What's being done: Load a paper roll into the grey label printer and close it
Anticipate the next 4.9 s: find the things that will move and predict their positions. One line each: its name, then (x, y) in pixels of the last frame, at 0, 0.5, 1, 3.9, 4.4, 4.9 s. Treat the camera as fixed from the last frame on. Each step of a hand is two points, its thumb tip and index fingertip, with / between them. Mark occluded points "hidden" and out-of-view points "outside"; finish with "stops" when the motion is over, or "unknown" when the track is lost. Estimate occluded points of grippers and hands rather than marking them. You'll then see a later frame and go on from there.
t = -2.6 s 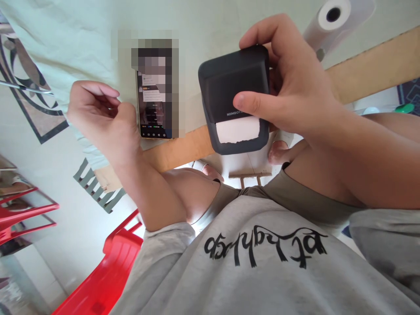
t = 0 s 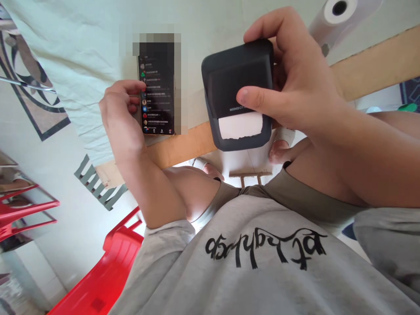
grey label printer: (238, 94) (238, 94) (239, 92) (239, 104) (241, 99) (243, 86)
black smartphone: (157, 89) (157, 89) (165, 75) (158, 123) stops
left hand: (113, 92)/(144, 85) (126, 80)/(129, 72) (175, 112)/(137, 57) (207, 79)/(196, 105) (217, 90)/(192, 69) (189, 101)/(244, 40)

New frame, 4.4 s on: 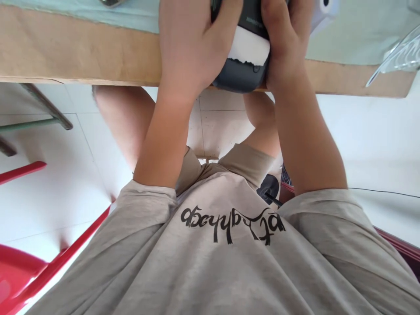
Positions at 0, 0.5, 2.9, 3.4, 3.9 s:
grey label printer: (244, 37) outside outside outside outside
thin white paper roll with wide core: hidden hidden (377, 85) outside hidden
left hand: (228, 0)/outside outside outside unknown
right hand: outside outside (383, 87)/(353, 68) (367, 9)/(388, 1) unknown

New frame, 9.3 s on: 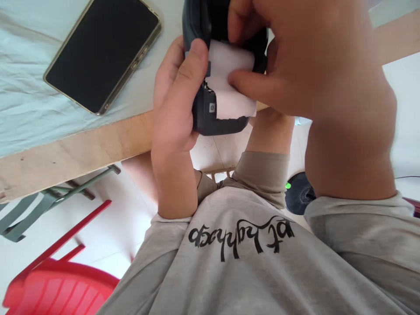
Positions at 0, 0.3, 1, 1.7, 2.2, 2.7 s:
grey label printer: (223, 66) (217, 54) (221, 52) (214, 57) (217, 52) (220, 61)
thick white paper roll with narrow core: hidden (330, 10) (289, 36) (284, 18) stops
thin white paper roll with wide core: (230, 68) (364, 39) outside (344, 0) (376, 35) hidden
left hand: (195, 20)/(211, 48) outside/(195, 50) (164, 0)/(203, 47) (170, 12)/(197, 36) (171, 13)/(201, 32) (190, 16)/(211, 28)
right hand: (244, 80)/(228, 45) (351, 58)/(333, 5) (267, 64)/(283, 16) (334, 23)/outside (377, 36)/outside (269, 47)/outside

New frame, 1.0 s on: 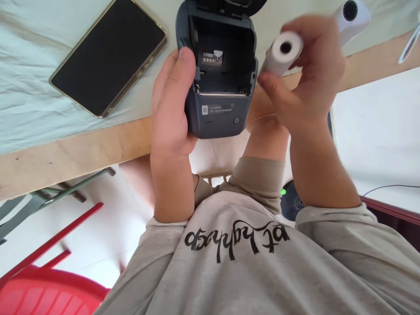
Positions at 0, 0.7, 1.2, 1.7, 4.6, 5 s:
thick white paper roll with narrow core: (281, 56) (276, 42) stops
thin white paper roll with wide core: (348, 21) (329, 28) (356, 59) (249, 41) hidden hidden
left hand: (173, 27)/(204, 65) (176, 36)/(199, 56) (177, 36)/(203, 52) (194, 40)/(212, 49) (160, 56)/(189, 29) (164, 59)/(193, 38)
right hand: (262, 79)/(275, 39) (321, 46)/(338, 2) (357, 60)/(381, 25) (262, 68)/(247, 5) (241, 89)/(243, 22) (241, 85)/(245, 19)

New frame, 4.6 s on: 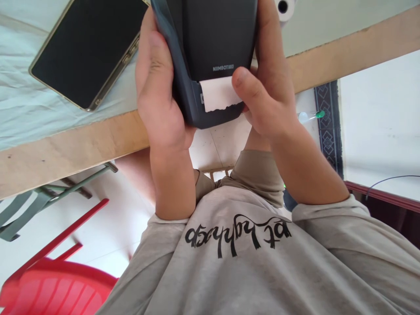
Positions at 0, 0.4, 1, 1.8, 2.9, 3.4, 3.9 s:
grey label printer: (210, 51) (209, 48) (206, 44) (210, 60) (206, 51) (199, 54) (197, 54)
thick white paper roll with narrow core: (284, 9) (284, 9) (284, 9) (284, 9) (284, 9) (273, 21) hidden
thin white paper roll with wide core: hidden hidden (214, 42) hidden hidden outside hidden
left hand: (144, 32)/outside (148, 36)/(179, 6) (159, 20)/outside (161, 27)/(183, 7) (156, 11)/(177, 24) (150, 2)/(170, 24) (163, 10)/outside

